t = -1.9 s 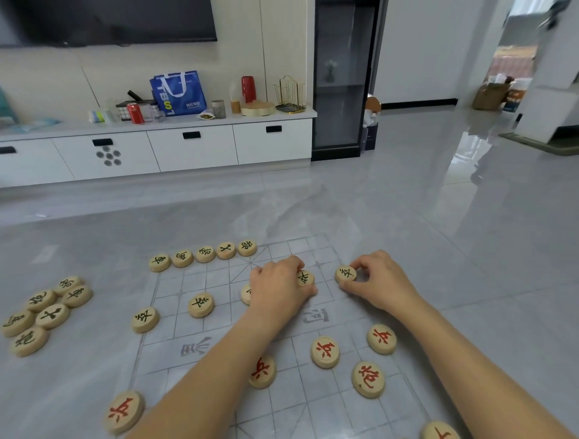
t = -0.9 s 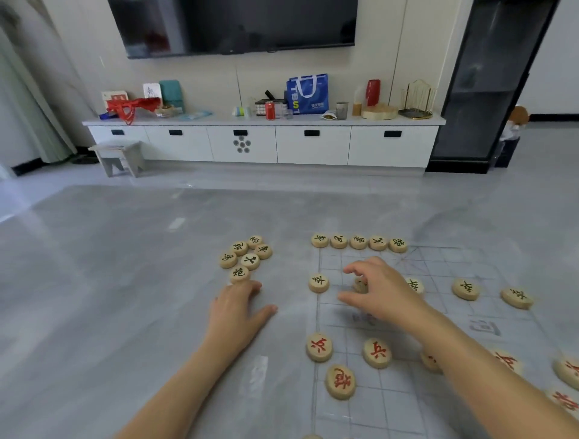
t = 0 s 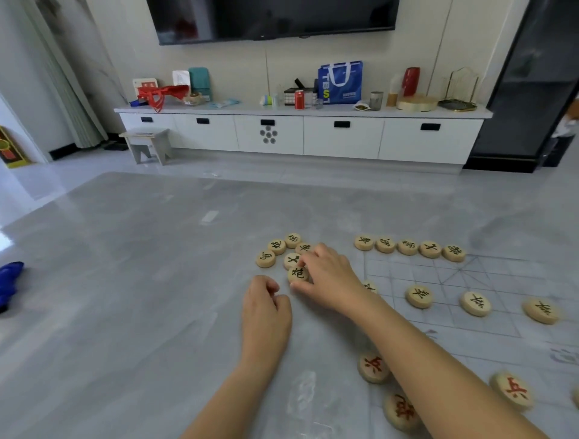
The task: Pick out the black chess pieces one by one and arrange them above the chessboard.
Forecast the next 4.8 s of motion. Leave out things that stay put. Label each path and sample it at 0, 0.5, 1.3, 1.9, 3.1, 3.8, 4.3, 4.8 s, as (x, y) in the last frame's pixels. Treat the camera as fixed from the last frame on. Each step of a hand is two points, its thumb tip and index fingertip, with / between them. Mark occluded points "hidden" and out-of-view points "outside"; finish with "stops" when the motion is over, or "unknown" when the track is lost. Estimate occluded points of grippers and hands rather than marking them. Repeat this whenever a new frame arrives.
black cannon chess piece: (298, 274) (396, 272) (393, 277) stops
black cannon chess piece: (277, 246) (277, 246) (277, 246) (278, 246) (488, 266) (560, 292) stops
left hand: (277, 297)/(277, 288) (304, 303)/(296, 291) (302, 301)/(274, 287) (303, 309)/(272, 302) (295, 298)/(263, 289) (294, 297)/(262, 289) (297, 298)/(264, 289) (301, 293)/(266, 271)
right hand: (290, 276)/(298, 260) (386, 273)/(396, 263) (311, 259)/(316, 249) (276, 249)/(280, 236) (476, 270)/(487, 255) (548, 289)/(564, 284) (514, 261)/(520, 250) (325, 261)/(326, 244)

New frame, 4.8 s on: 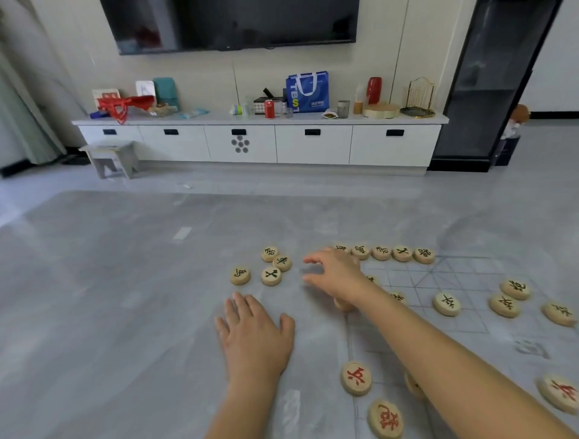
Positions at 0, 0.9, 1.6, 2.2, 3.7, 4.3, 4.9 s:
black chariot chess piece: (282, 262) (318, 264) (391, 261) (472, 257) (515, 258) stops
black horse chess piece: (240, 275) (240, 275) (240, 275) (240, 275) (242, 274) (268, 271) (293, 268)
black elephant chess piece: (270, 253) (270, 253) (270, 253) (270, 253) (270, 253) (302, 257) (311, 261)
black advisor chess piece: (271, 275) (271, 275) (271, 275) (271, 275) (265, 274) (305, 269) (318, 277)
left hand: (281, 308)/(243, 288) (280, 308)/(244, 290) (277, 313)/(247, 311) (271, 315)/(246, 306) (269, 282)/(235, 263) (323, 267)/(301, 247) (293, 275)/(280, 255)
right hand: (303, 273)/(303, 256) (313, 268)/(319, 251) (377, 265)/(385, 248) (459, 259)/(467, 249) (506, 261)/(522, 256) (505, 263)/(519, 259) (402, 255)/(401, 244)

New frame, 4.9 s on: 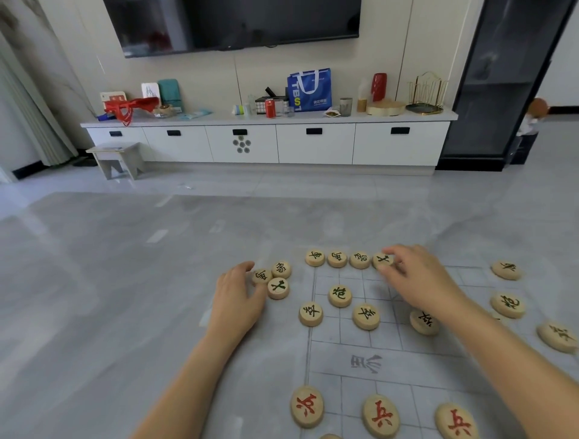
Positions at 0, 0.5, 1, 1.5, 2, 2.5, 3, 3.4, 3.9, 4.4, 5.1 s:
black horse chess piece: (261, 276) (270, 275) (311, 272) (338, 275) (401, 263) (452, 261) (482, 266) (481, 267) (484, 267) stops
black elephant chess piece: (281, 269) (281, 269) (281, 269) (281, 269) (281, 269) (281, 269) (281, 269) (281, 269) (281, 269) (295, 261) (378, 275)
left hand: (262, 283)/(251, 261) (275, 284)/(261, 254) (311, 285)/(298, 244) (332, 285)/(323, 240) (287, 282)/(275, 252) (289, 289)/(269, 268) (289, 292)/(272, 270) (288, 295)/(272, 272) (301, 277)/(270, 254) (297, 261)/(282, 241) (370, 284)/(367, 250)
right hand: (380, 264)/(381, 251) (316, 278)/(317, 260) (321, 283)/(315, 259) (332, 287)/(329, 258) (391, 274)/(395, 252) (441, 269)/(445, 246) (469, 270)/(477, 254) (472, 270)/(482, 254) (413, 265)/(422, 241) (387, 269)/(393, 249) (370, 279)/(367, 252)

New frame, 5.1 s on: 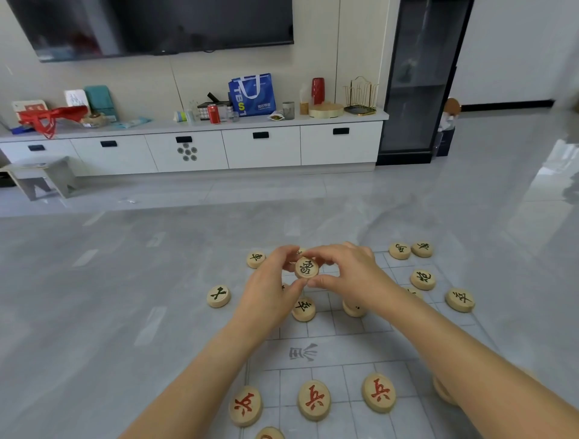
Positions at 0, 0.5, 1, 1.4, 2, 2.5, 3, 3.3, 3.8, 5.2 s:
black elephant chess piece: (307, 268) (367, 256) (380, 251) stops
black advisor chess piece: (218, 296) (218, 296) (218, 296) (218, 294) (282, 275) (304, 274) (361, 245) (362, 250) stops
left hand: (304, 278)/(298, 246) (250, 275)/(245, 252) (224, 293)/(209, 271) (227, 296)/(210, 276) (289, 286)/(278, 254) (304, 285)/(295, 250) (246, 288)/(239, 262) (230, 300)/(219, 276) (234, 302)/(222, 281) (261, 261)/(248, 239)
right hand: (302, 273)/(299, 248) (362, 260)/(366, 242) (375, 253)/(381, 238) (371, 248)/(380, 229) (294, 283)/(282, 251) (299, 285)/(294, 254) (355, 253)/(361, 234) (358, 257)/(361, 237) (361, 257)/(364, 234) (265, 261)/(277, 247)

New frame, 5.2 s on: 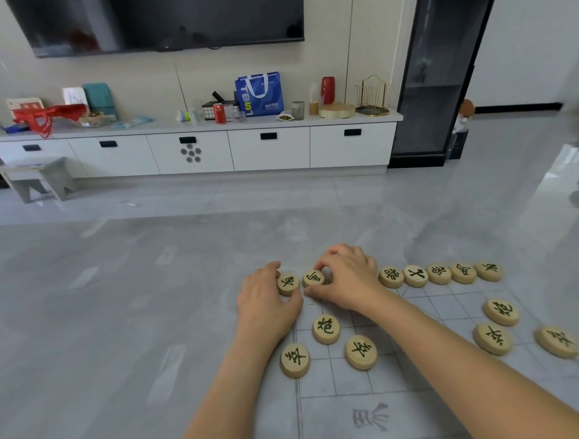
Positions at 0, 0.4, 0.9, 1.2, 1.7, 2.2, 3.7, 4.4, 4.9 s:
left hand: (295, 284)/(277, 257) (295, 286)/(278, 259) (294, 286)/(278, 262) (294, 284)/(281, 266) (296, 283)/(282, 269) (294, 286)/(284, 272) (294, 285)/(282, 266) stops
right hand: (300, 285)/(311, 266) (311, 288)/(311, 263) (303, 286)/(318, 268) (308, 288)/(313, 264) (304, 287)/(318, 270) (308, 287)/(312, 264) (336, 285)/(336, 267) (357, 287)/(367, 262) (357, 289)/(364, 264)

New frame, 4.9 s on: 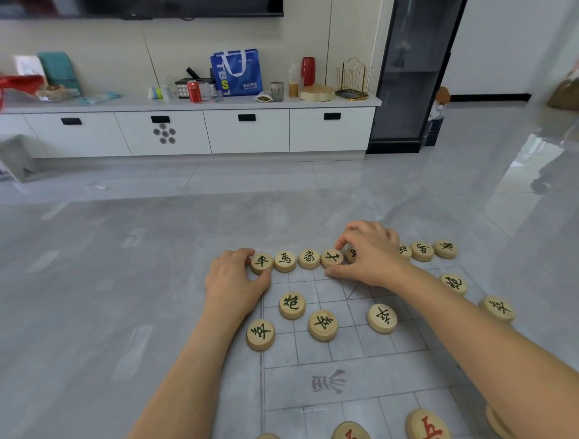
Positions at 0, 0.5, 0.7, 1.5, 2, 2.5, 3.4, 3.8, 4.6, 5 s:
left hand: (266, 265)/(252, 245) (266, 265)/(252, 245) (266, 264)/(252, 245) (267, 267)/(250, 245) (341, 262)/(323, 240) (359, 260)/(348, 243) (372, 269)/(354, 242) (368, 261)/(347, 245) (389, 262)/(368, 236) (379, 260)/(373, 242)
right hand: (324, 268)/(332, 244) (333, 267)/(327, 244) (326, 267)/(330, 243) (337, 266)/(345, 230) (457, 263)/(439, 235) (488, 245)/(443, 240) (489, 245)/(443, 240) (489, 246)/(445, 243) (478, 247)/(448, 243) (481, 246)/(449, 243)

